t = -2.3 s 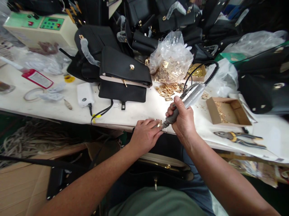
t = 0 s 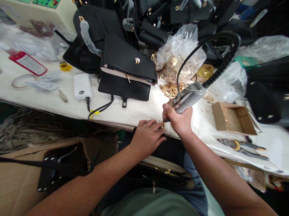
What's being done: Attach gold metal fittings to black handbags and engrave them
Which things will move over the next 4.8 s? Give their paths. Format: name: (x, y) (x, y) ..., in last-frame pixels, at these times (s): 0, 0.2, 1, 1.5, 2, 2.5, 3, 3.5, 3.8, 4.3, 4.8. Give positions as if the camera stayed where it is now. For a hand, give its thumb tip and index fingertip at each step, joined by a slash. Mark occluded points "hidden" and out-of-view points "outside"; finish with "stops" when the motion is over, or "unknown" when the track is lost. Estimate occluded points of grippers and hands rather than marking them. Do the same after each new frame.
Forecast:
gray corded electric screwdriver: (186, 100) (184, 100) (191, 100) (199, 100) (174, 108) (180, 113) stops
right hand: (163, 104)/(168, 113) (162, 104)/(167, 113) (167, 103)/(169, 113) (173, 102)/(174, 111) (168, 115)/(171, 109) (167, 123)/(165, 121) (165, 124)/(163, 124) (166, 122)/(164, 124) (166, 122)/(163, 124) (164, 128)/(163, 123) (165, 129)/(161, 126)

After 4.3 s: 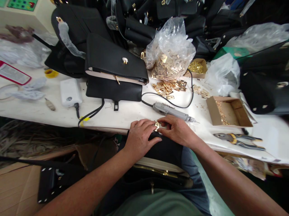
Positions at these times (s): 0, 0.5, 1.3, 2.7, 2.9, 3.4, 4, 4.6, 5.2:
gray corded electric screwdriver: (172, 112) (172, 112) (172, 112) (172, 112) (172, 112) (174, 106) (180, 98) (177, 100) (173, 103)
right hand: (159, 128)/(157, 123) (160, 129)/(155, 127) (160, 129)/(158, 128) (160, 129)/(156, 125) (165, 124)/(160, 118) (172, 110)/(172, 108) (157, 100)/(162, 103) (155, 102)/(160, 105) (153, 108)/(157, 112)

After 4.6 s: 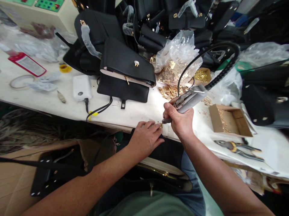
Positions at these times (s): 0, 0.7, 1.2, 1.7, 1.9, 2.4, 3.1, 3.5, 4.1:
gray corded electric screwdriver: (187, 102) (183, 105) (196, 106) outside (273, 93) (257, 96) (268, 106) (212, 114) (205, 114)
black flap handbag: (154, 165) (154, 165) (155, 167) (157, 157) (157, 156) (157, 157) (158, 165) stops
right hand: (164, 103)/(168, 107) (161, 108)/(164, 112) (170, 105)/(171, 110) (246, 85)/(238, 95) (238, 89)/(231, 99) (229, 92)/(224, 99) (236, 94)/(224, 102) (193, 102)/(187, 111) (190, 103)/(185, 111)

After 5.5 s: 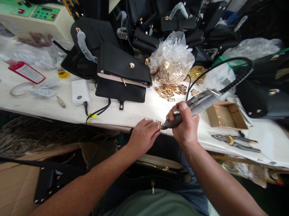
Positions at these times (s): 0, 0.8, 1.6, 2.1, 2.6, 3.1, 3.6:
gray corded electric screwdriver: (193, 107) (191, 107) (187, 113) (181, 109) (182, 99) (167, 108) (167, 108)
black flap handbag: (156, 163) (156, 163) (156, 162) (156, 162) (155, 164) (153, 162) (165, 173)
gold rectangular metal fitting: (159, 125) (159, 124) (158, 124) (157, 123) (158, 126) (158, 126) (175, 172)
left hand: (160, 132)/(161, 129) (160, 134)/(160, 125) (161, 134)/(161, 127) (161, 133)/(160, 129) (160, 134)/(157, 127) (159, 137)/(154, 133) (166, 164)/(171, 171)
right hand: (181, 103)/(179, 110) (175, 103)/(174, 108) (161, 113)/(166, 116) (159, 112)/(163, 119) (176, 100)/(173, 106) (173, 116)/(175, 107) (194, 186)/(184, 154)

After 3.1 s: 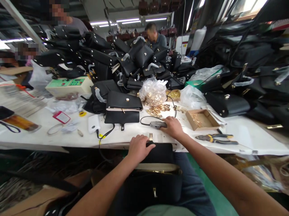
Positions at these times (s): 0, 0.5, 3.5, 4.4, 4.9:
black flap handbag: (153, 171) (157, 170) (251, 130) stops
gold rectangular metal fitting: (151, 137) (159, 161) hidden hidden hidden
left hand: (153, 145)/(148, 144) (152, 156)/(156, 160) unknown
right hand: (161, 128)/(162, 121) (176, 171)/(170, 153) unknown

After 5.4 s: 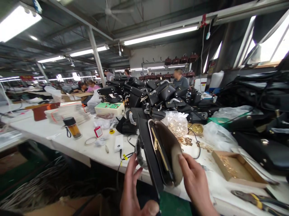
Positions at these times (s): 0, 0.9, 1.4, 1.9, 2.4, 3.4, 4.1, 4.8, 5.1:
black flap handbag: (159, 155) (154, 202) (174, 210) (191, 214) (173, 193) (171, 210) (172, 215) outside outside
gold rectangular metal fitting: hidden hidden hidden hidden hidden (181, 163) (180, 184) (180, 201) (181, 199)
left hand: (152, 193)/(133, 158) (145, 177)/(149, 166) (168, 200)/(184, 208) (179, 195)/(179, 203) (172, 172)/(173, 174) (171, 187)/(176, 185) (174, 198)/(178, 200) (176, 200)/(178, 198) (177, 198)/(180, 198)
right hand: (179, 155)/(175, 154) outside/(177, 212) (182, 206)/(176, 205) (190, 188)/(188, 193) (183, 148)/(184, 149) (184, 168)/(183, 165) (181, 189)/(181, 188) (183, 207)/(178, 203) (184, 212)/(179, 199)

